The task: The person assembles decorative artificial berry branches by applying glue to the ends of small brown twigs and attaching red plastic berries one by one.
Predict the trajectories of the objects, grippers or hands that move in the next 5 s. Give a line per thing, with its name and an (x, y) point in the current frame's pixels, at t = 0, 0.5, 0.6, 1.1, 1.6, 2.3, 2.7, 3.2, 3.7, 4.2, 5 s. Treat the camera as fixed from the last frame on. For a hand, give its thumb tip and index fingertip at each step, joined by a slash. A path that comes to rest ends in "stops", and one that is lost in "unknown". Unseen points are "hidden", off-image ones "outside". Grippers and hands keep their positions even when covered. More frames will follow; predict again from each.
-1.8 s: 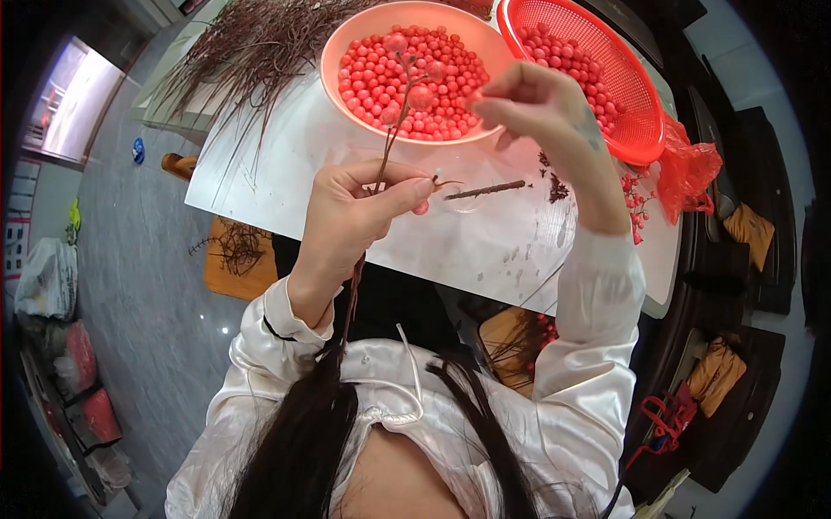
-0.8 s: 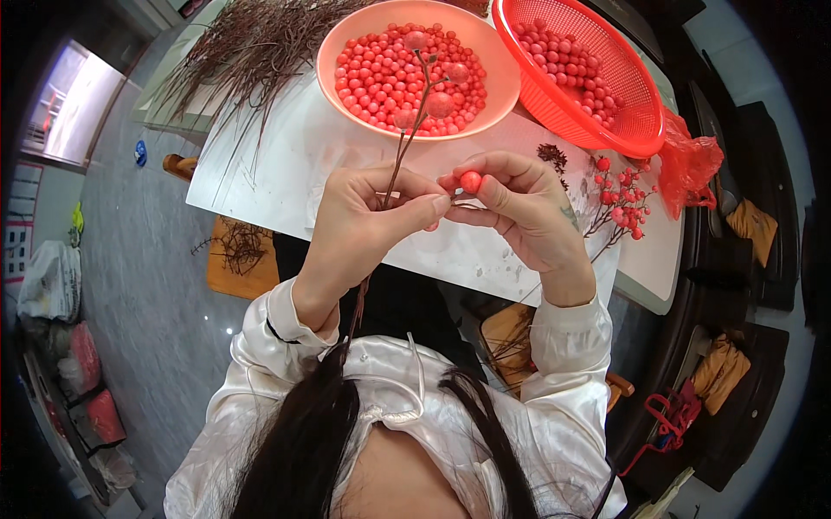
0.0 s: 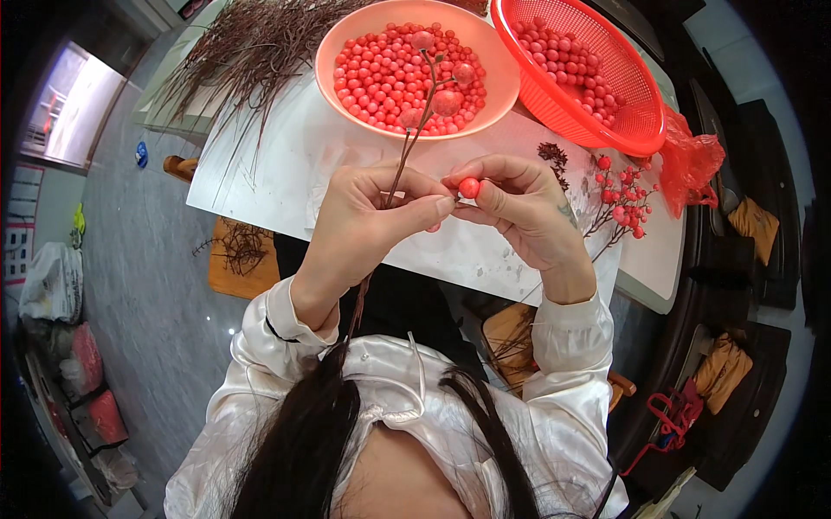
brown artificial berry branch: (395, 186) (398, 181) (383, 174) (419, 174) (407, 164) (406, 164) (403, 171) (424, 175) (406, 170) (411, 179) (372, 192)
small red plastic berry: (469, 188) (464, 173) (440, 144) (413, 126) (387, 110) (367, 126) (358, 124) (410, 108) (361, 144) (381, 169) (349, 145)
left hand: (446, 206)/(444, 200) (443, 194)/(439, 193) (432, 181)/(428, 178) (367, 133)/(390, 119) (387, 190)/(402, 162) (407, 198)/(403, 184) (400, 197)/(396, 190) (371, 171)/(374, 147) (401, 193)/(415, 171) (404, 209)/(403, 193) (357, 204)/(356, 184)
right hand: (479, 183)/(457, 175) (485, 171)/(463, 163) (507, 166)/(484, 160) (410, 216)/(392, 214) (409, 202)/(388, 204) (413, 208)/(420, 178) (424, 190)/(424, 184) (437, 181)/(433, 176) (433, 185)/(425, 177) (441, 182)/(428, 176) (418, 187)/(413, 182)

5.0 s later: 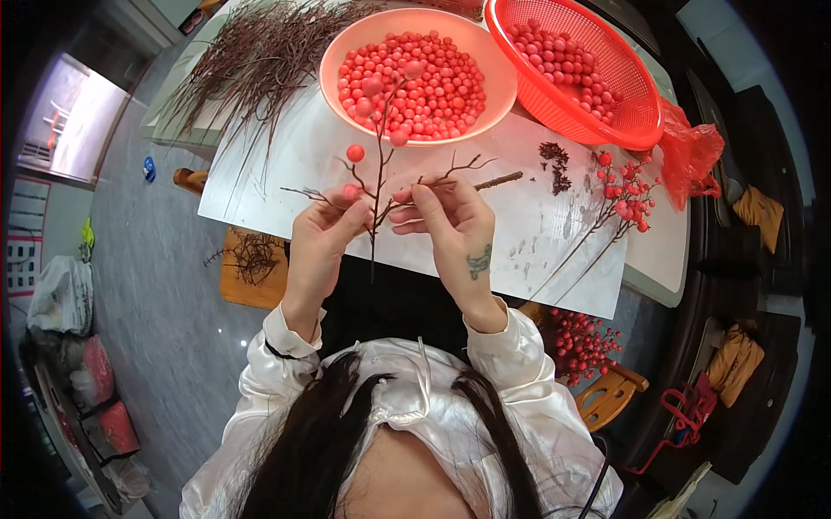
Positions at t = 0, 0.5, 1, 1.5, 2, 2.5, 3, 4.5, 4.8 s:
brown artificial berry branch: (378, 197) (384, 171) (369, 152) (378, 153) (400, 151) (401, 150) (388, 153) (394, 167) (401, 171)
brown glue applicator stick: (493, 183) (493, 183) (493, 183) (487, 187) (522, 182) (523, 177) (488, 189) stops
small red plastic berry: (355, 153) (362, 147) (346, 155) (358, 137) (383, 133) (384, 134) (368, 137) (372, 147) (377, 149)
left hand: (364, 209)/(362, 190) (396, 222)/(401, 190) (409, 177)/(416, 165) (431, 175)/(433, 165) (443, 177)/(441, 171) (443, 176)/(441, 170) (436, 176)/(431, 167) (441, 192)/(442, 186) (449, 198)/(450, 189)
right hand: (422, 190)/(417, 186) (411, 194)/(405, 188) (486, 197)/(496, 186) (493, 182)/(495, 180) (558, 182)/(542, 178) (547, 175)/(534, 174) (550, 94)/(552, 82) (498, 180)/(482, 168) (496, 182)/(475, 174)

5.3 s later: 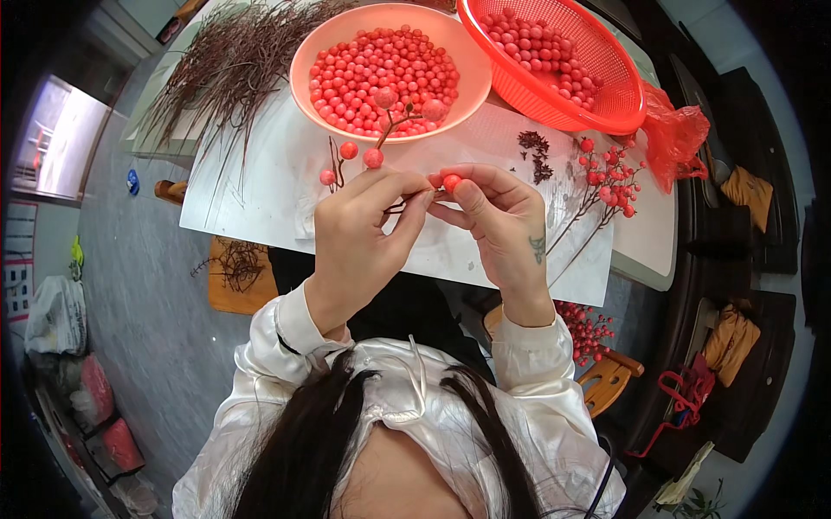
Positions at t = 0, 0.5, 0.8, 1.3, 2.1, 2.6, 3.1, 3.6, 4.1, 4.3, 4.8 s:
brown artificial berry branch: (373, 171) (372, 173) (366, 173) (342, 171) (376, 174) (377, 174) (363, 169) (350, 182) (347, 182) (354, 180) (348, 185)
brown glue applicator stick: (466, 183) (466, 183) (466, 183) (466, 183) (504, 185) (499, 185) (489, 191) stops
small red plastic berry: (348, 151) (348, 152) (339, 156) (312, 161) (348, 158) (348, 156) (334, 157) (316, 171) stops
small red plastic berry: (452, 183) (445, 188) (445, 185) (437, 159) (449, 139) (449, 138) (437, 133) (417, 135) (420, 139) (427, 139) (430, 144)
left hand: (422, 196)/(423, 184) (420, 196)/(421, 185) (413, 198)/(416, 186) (389, 197)/(399, 186) (423, 179)/(418, 176) (424, 177)/(419, 175) (407, 176)/(405, 172) (389, 184)/(387, 179) (390, 189)/(390, 183) (395, 186)/(395, 181) (396, 191)/(391, 188)
right hand: (463, 179)/(445, 174) (455, 185)/(439, 176) (457, 180)/(440, 173) (520, 155)/(521, 133) (524, 191)/(513, 179) (516, 191)/(509, 179) (480, 192)/(493, 158) (559, 59)/(544, 42) (555, 64)/(553, 55) (560, 71)/(554, 61) (570, 88)/(565, 70)

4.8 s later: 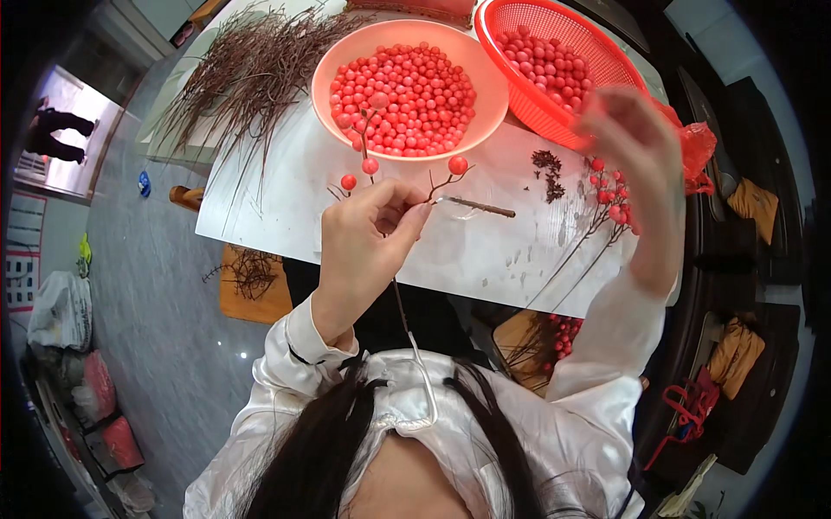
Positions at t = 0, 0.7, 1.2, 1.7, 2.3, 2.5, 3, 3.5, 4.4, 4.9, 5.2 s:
brown artificial berry branch: (377, 201) (387, 213) (393, 211) (395, 214) (394, 212) (396, 214) (397, 216) (397, 216) (395, 217) (389, 220) (375, 216)
small red plastic berry: (348, 182) (355, 185) (360, 182) (363, 183) (362, 183) (365, 184) (363, 186) (363, 185) (361, 187) (356, 192) (346, 192)
small red plastic berry: (457, 165) (483, 187) (490, 191) (494, 197) (494, 196) (496, 198) (495, 199) (495, 199) (493, 201) (481, 194) (448, 171)
large red plastic berry: hidden (470, 217) (470, 219) (472, 222) (471, 221) (471, 222) (471, 223) (471, 225) (466, 225) (460, 221) (442, 205)
left hand: (423, 209)/(418, 206) (431, 225)/(429, 213) (438, 224)/(436, 214) (438, 225)/(436, 215) (437, 225)/(435, 217) (438, 225)/(436, 218) (443, 228)/(438, 221) (442, 228)/(437, 220) (439, 228)/(435, 220) (435, 226)/(430, 219) (417, 218)/(413, 214)
right hand: (592, 117)/(587, 97) (493, 219)/(464, 192) (490, 222)/(463, 196) stops

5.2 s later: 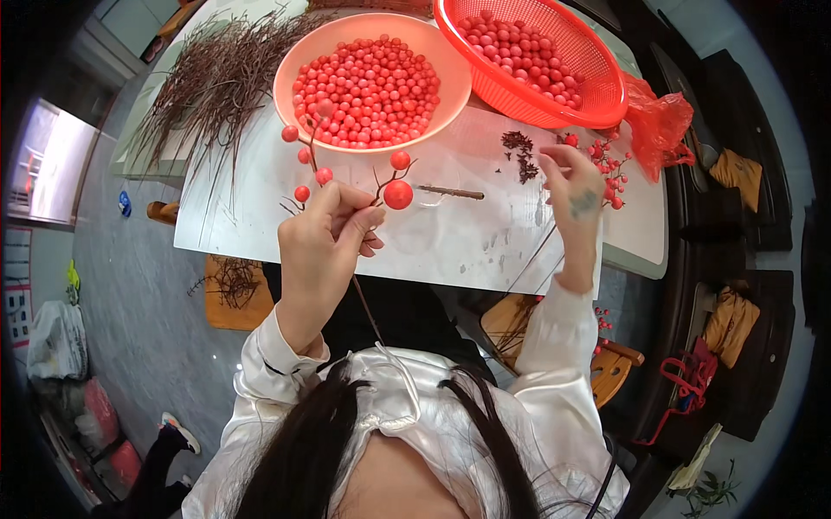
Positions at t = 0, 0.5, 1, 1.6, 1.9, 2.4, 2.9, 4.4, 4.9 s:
brown artificial berry branch: (332, 214) (333, 231) (337, 226) (333, 232) (350, 241) (361, 242) (351, 241) (342, 246) (346, 250)
small red plastic berry: (301, 193) (313, 207) (318, 204) (312, 205) (321, 209) (330, 208) (326, 206) (312, 207) (313, 205)
small red plastic berry: (400, 160) (398, 171) (401, 171) (395, 171) (420, 185) (421, 190) (384, 189) (407, 205) (423, 214)
large red plastic berry: (397, 195) (398, 209) (401, 209) (396, 211) (416, 223) (422, 227) (399, 231) (402, 238) (404, 240)
tiny dark berry calyx: hidden hidden (545, 188) (432, 257) (442, 234) (432, 238) (421, 241) hidden (420, 243)
left hand: (374, 211)/(369, 207) (377, 228)/(379, 203) (375, 228)/(379, 201) (373, 231)/(376, 205) (387, 239)/(393, 216) (395, 244)/(403, 218) (388, 235)/(389, 216) (395, 251)/(390, 228) (404, 250)/(398, 225)
right hand: (550, 154)/(548, 152) (511, 155)/(517, 155) (549, 193)/(544, 174) (437, 257)/(428, 250) (460, 236)/(448, 226) (453, 231)/(441, 223) (435, 236)/(422, 226) stops

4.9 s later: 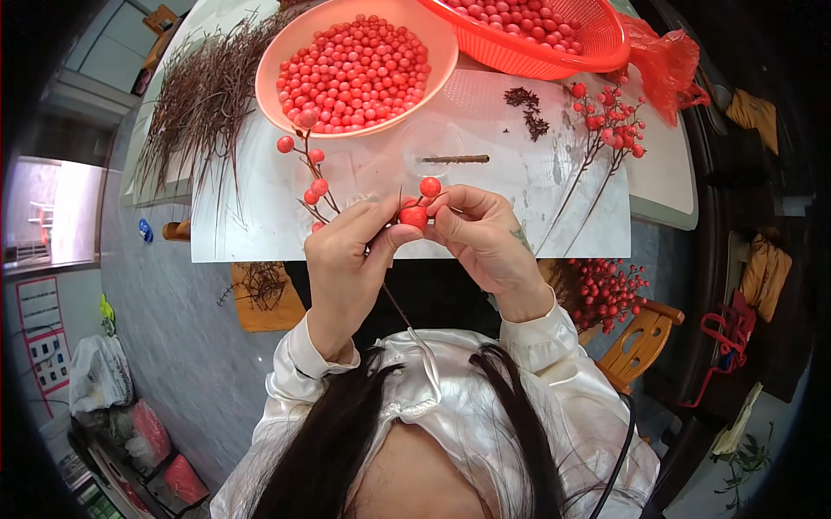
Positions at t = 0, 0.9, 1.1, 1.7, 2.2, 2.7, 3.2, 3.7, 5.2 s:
brown artificial berry branch: (353, 236) (348, 231) (344, 232) (339, 227) (325, 219) (266, 214) (281, 199) (347, 147) (361, 138)
brown glue applicator stick: (456, 160) (456, 160) (456, 160) (456, 160) (456, 160) (456, 160) (464, 151) (500, 116) (490, 118)
small red plastic berry: (312, 196) (306, 196) (305, 199) (289, 195) (271, 171) (259, 169) (245, 168) hidden hidden
small red plastic berry: (430, 187) (400, 173) (379, 168) (365, 123) (383, 118) (228, 132) (334, 111) (486, 177) (476, 159)
large red plastic berry: (413, 217) (400, 209) (388, 206) (383, 164) (386, 175) (245, 194) (311, 177) (447, 192) (445, 172)
tiny dark berry calyx: (430, 218) (416, 208) (404, 205) (397, 158) (403, 175) (229, 203) (311, 181) (457, 204) (454, 181)
left hand: (414, 228)/(404, 202) (397, 224)/(392, 194) (387, 228)/(376, 188) (369, 247)/(342, 179) (344, 225)/(330, 200) (261, 213)/(260, 192) (287, 203)/(286, 175) (379, 176)/(395, 154) (383, 160)/(398, 142)
right hand: (444, 208)/(432, 204) (440, 200)/(432, 195) (395, 276)/(398, 246) (363, 273)/(354, 264) (350, 273)/(345, 260) (473, 181)/(493, 154) (477, 151)/(474, 144) (542, 97)/(522, 105) (532, 97)/(513, 105)

